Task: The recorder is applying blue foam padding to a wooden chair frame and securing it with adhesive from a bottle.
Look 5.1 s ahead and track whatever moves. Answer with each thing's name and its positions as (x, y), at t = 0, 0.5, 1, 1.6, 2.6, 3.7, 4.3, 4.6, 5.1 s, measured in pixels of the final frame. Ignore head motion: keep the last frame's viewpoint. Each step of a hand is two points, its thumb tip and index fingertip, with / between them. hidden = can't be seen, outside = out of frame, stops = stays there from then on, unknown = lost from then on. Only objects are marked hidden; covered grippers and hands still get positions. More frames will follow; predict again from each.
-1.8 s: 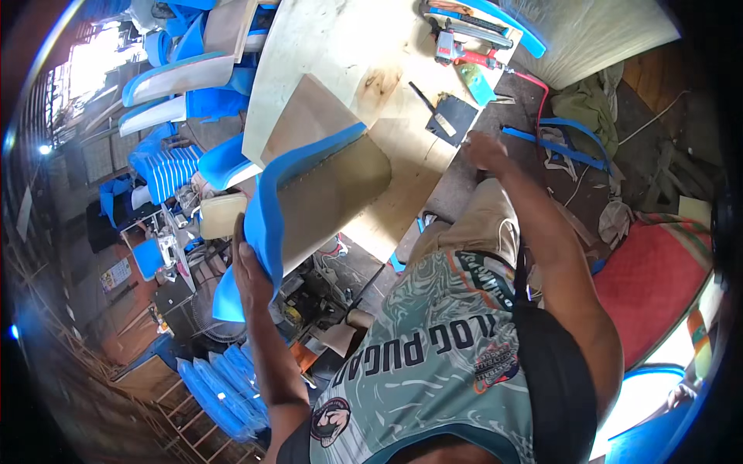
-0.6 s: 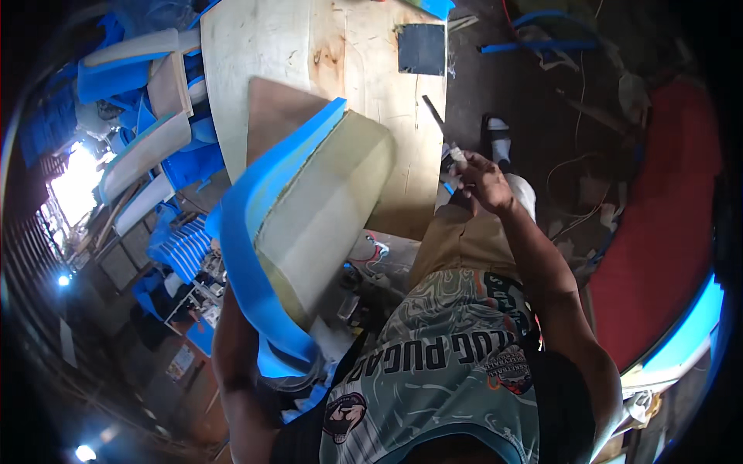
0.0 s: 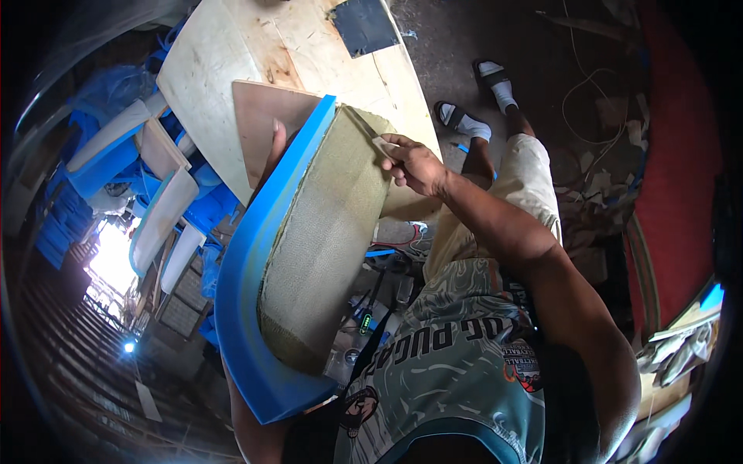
chair shell with blue foam padding: hidden (301, 246) (300, 244) (299, 248) (295, 244) (297, 255) (290, 258) (314, 286) hidden
serrated knife with pale handle: (370, 132) (362, 133) (359, 133) (353, 142) (349, 165) (334, 189) (333, 233) (339, 219) (327, 228)
right hand: (386, 145)/(376, 141) (376, 142)/(368, 137) (373, 140)/(365, 137) (369, 151)/(361, 147) (373, 180)/(361, 173) (357, 200)/(342, 192) (370, 252)/(351, 233) (373, 244)/(354, 226) (363, 247)/(343, 232)

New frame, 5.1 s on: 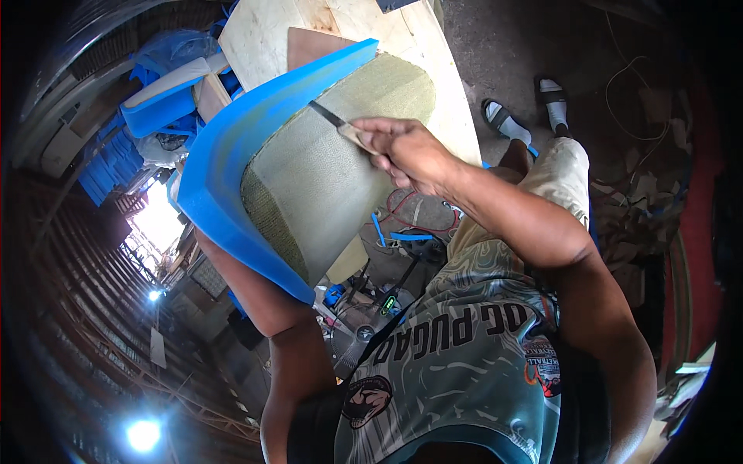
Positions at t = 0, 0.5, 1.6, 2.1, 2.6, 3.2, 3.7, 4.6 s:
chair shell with blue foam padding: hidden hidden hidden (287, 145) (281, 157) (281, 157) (292, 174) (316, 192)
serrated knife with pale handle: (339, 123) (335, 139) (310, 172) (291, 173) (285, 194) (290, 206) (297, 216) (280, 222)
right hand: (368, 138)/(355, 132) (377, 158)/(359, 146) (362, 185)/(338, 171) (342, 187)/(316, 174) (339, 204)/(308, 192) (351, 215)/(315, 201) (347, 216)/(320, 212) (324, 223)/(328, 223)

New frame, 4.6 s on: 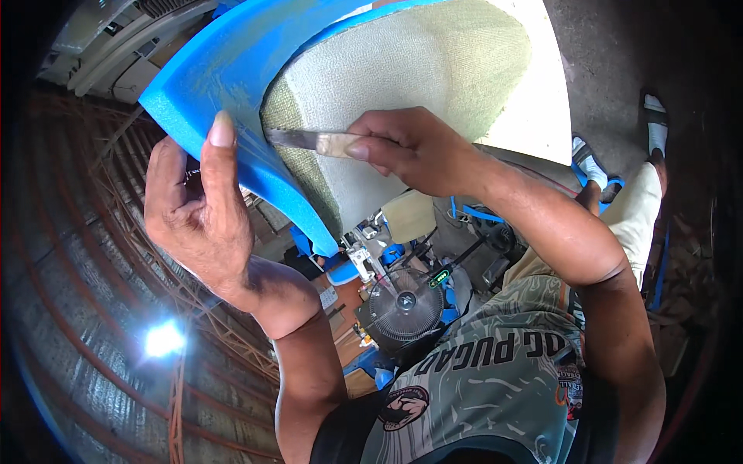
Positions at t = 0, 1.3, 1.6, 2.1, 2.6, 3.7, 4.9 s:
chair shell with blue foam padding: (337, 99) (342, 107) (302, 120) (330, 87) (328, 74) (334, 79) (322, 90)
serrated knife with pale handle: (306, 140) (306, 25) (282, 24) (266, 39) (245, 44) (300, 86) (337, 158)
left hand: (219, 119)/(217, 129) (307, 181)/(330, 180) (262, 134)/(245, 109) (199, 10)/(176, 35) (190, 12)/(181, 32) (245, 41)/(205, 66) (137, 94)/(153, 87)
right hand: (357, 150)/(366, 154) (342, 30)/(346, 41) (320, 18)/(329, 33) (304, 36)/(322, 51) (280, 39)/(300, 55) (346, 98)/(352, 113) (378, 165)/(384, 176)

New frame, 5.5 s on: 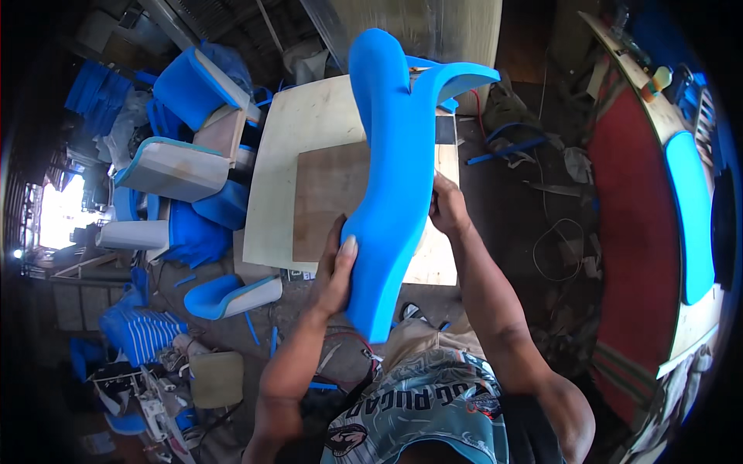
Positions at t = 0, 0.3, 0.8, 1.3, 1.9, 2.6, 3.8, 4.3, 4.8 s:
chair shell with blue foam padding: (391, 174) (402, 160) (430, 140) (432, 146) (432, 153) (432, 158) (422, 190) (435, 186) (432, 190)
serrated knife with pale handle: (388, 155) (390, 140) (394, 118) (393, 138) (398, 157) (387, 176) (391, 192) (383, 146) (390, 171)
left hand: (350, 241)/(344, 218) (385, 182)/(371, 152) (422, 53)/(388, 41) (428, 65)/(413, 54) (440, 67)/(426, 58) (451, 66)/(437, 55) (398, 214)/(376, 190) (426, 223)/(385, 203) (406, 200)/(392, 178)
right hand: (432, 167)/(424, 182) (433, 144)/(431, 159) (414, 140)/(408, 155) (417, 165)/(412, 182) (426, 183)/(420, 199) (422, 207)/(415, 221) (408, 216)/(395, 232) (402, 198)/(391, 214) (407, 207)/(392, 214)

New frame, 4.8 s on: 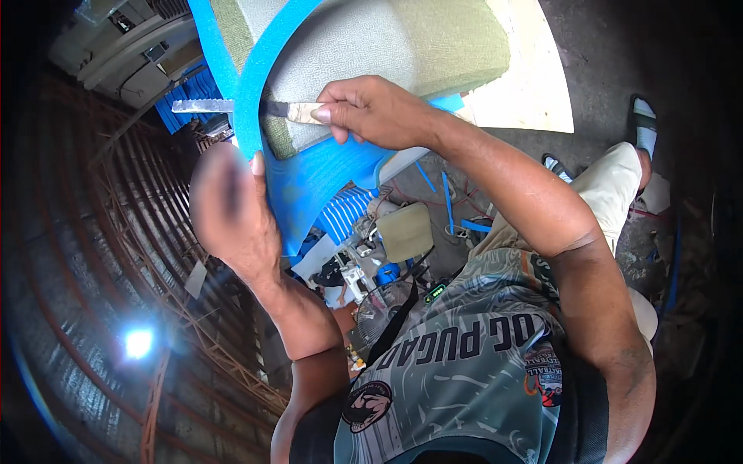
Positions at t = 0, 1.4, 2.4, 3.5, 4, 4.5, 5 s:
chair shell with blue foam padding: (348, 64) (352, 89) (265, 127) (321, 138) stops
serrated knife with pale handle: (265, 108) (328, 139) (424, 102) (330, 113) (335, 115) (364, 107) (354, 112)
left hand: (252, 162)/(233, 152) (247, 149)/(245, 149) (346, 197)/(293, 176) (291, 227)/(274, 198) (289, 228)/(273, 205) (287, 226)/(270, 205) (315, 184)/(314, 175)
right hand: (321, 114)/(323, 123) (371, 142)/(368, 131) (427, 113)/(429, 106) (373, 124)/(372, 116) (377, 121)/(377, 113) (407, 111)/(402, 104) (395, 113)/(391, 106)

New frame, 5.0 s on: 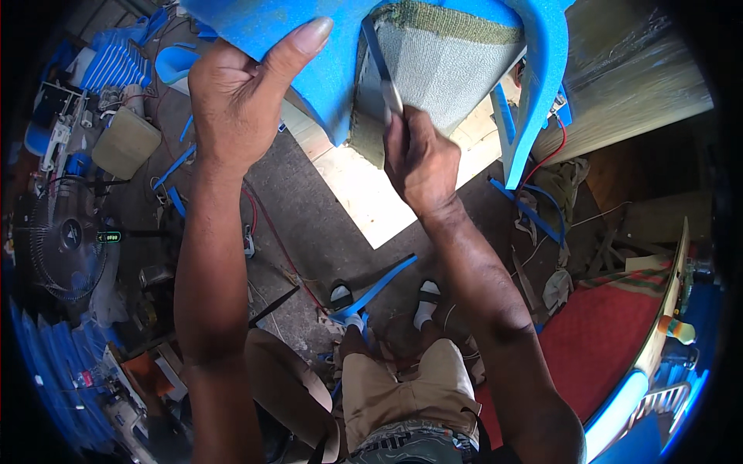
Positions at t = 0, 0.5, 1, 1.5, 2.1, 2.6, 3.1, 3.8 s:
chair shell with blue foam padding: (404, 58) (404, 67) (401, 74) (408, 86) (409, 105) (415, 108) (407, 118) (407, 127)
serrated knife with pale handle: (381, 67) (377, 82) (378, 120) (378, 121) (374, 133) (364, 114) (359, 126) (361, 140)
left hand: (306, 39)/(306, 30) (310, 36)/(307, 41) (325, 67)/(320, 54) (328, 82)/(311, 96) (340, 100)/(330, 87) (335, 118)/(331, 108) (332, 118)/(329, 107) (336, 130)/(333, 120)
right hand: (392, 119)/(400, 115) (383, 121)/(394, 130) (392, 167)/(399, 168) (386, 156)/(392, 159) (386, 171)/(392, 171) (369, 140)/(374, 141) (364, 149)/(369, 151) (367, 161)/(371, 161)

